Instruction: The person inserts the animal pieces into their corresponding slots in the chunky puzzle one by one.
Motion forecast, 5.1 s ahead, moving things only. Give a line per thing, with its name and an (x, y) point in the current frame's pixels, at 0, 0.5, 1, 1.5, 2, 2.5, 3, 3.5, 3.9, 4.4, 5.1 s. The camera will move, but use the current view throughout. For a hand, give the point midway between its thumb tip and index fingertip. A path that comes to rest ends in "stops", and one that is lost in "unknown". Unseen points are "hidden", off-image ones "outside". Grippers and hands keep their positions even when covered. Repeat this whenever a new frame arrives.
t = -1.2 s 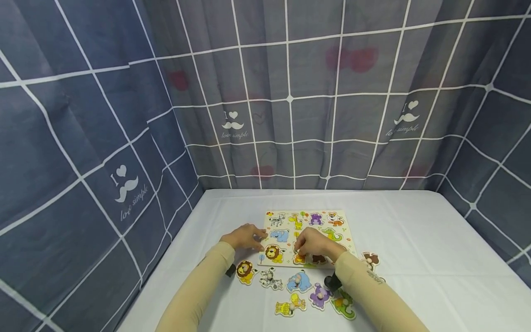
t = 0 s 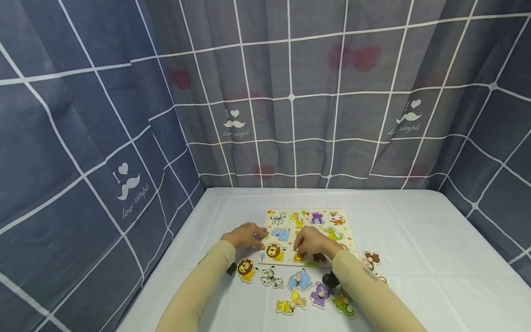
right hand: (296, 254) (296, 254) (296, 254) (299, 256) (302, 259) (304, 261) (305, 261) (309, 263) (312, 262) (312, 262) (302, 273)

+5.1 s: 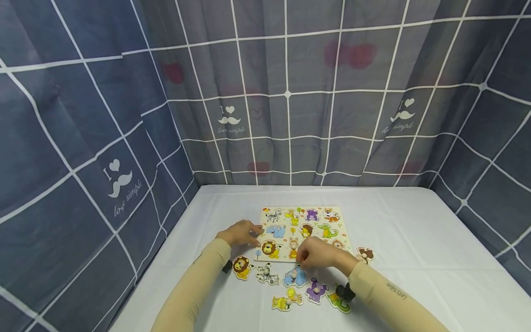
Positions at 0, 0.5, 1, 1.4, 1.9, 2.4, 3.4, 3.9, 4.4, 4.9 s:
blue elephant puzzle piece: (295, 278) (295, 278) (294, 279) (294, 279) (294, 279) (294, 279) (290, 277) (288, 273) (288, 265) (287, 257)
right hand: (298, 270) (293, 277) (290, 280) (290, 282) (291, 283) (291, 283) (287, 280) (286, 275) (285, 266) (284, 258)

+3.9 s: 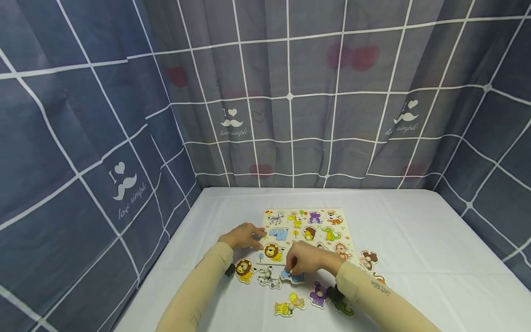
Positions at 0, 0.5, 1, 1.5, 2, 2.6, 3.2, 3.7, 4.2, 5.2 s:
blue elephant puzzle piece: (291, 276) (291, 268) (289, 260) (285, 253) (285, 244) (282, 238) (280, 236) stops
right hand: (288, 277) (288, 269) (287, 260) (282, 254) (284, 246) (280, 240) (279, 237) stops

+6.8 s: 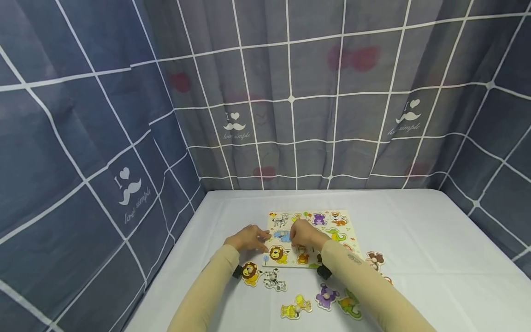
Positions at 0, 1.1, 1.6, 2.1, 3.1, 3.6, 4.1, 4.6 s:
right hand: (290, 246) (308, 253) (316, 262) (317, 277) (324, 303) stops

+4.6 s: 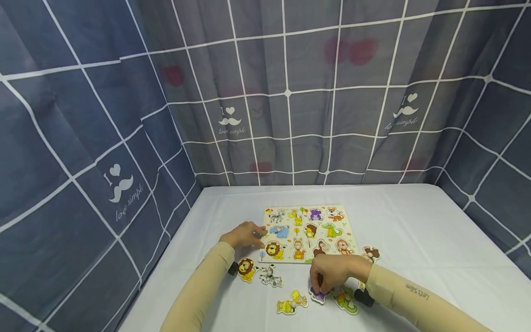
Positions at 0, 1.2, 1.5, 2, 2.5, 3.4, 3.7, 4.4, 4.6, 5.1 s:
purple hippo puzzle piece: (318, 292) (316, 270) (314, 266) (315, 258) (317, 249) (319, 240) (319, 238) (319, 232) (320, 229) (320, 223)
right hand: (320, 296) (311, 274) (310, 268) (312, 260) (314, 249) (316, 241) (317, 238) (317, 232) (317, 230) (319, 226)

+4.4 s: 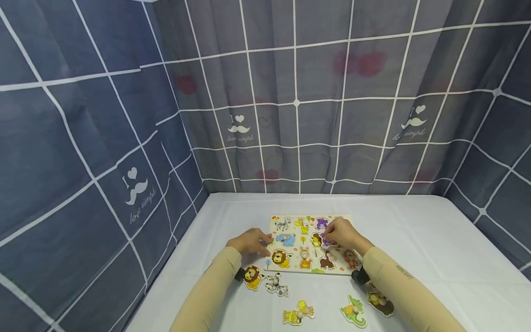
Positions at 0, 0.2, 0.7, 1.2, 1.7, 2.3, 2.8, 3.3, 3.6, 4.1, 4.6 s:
purple hippo puzzle piece: (326, 240) (327, 237) (327, 231) (325, 228) (323, 227) stops
right hand: (324, 240) (324, 238) (326, 234) (325, 231) (322, 230) (323, 226) stops

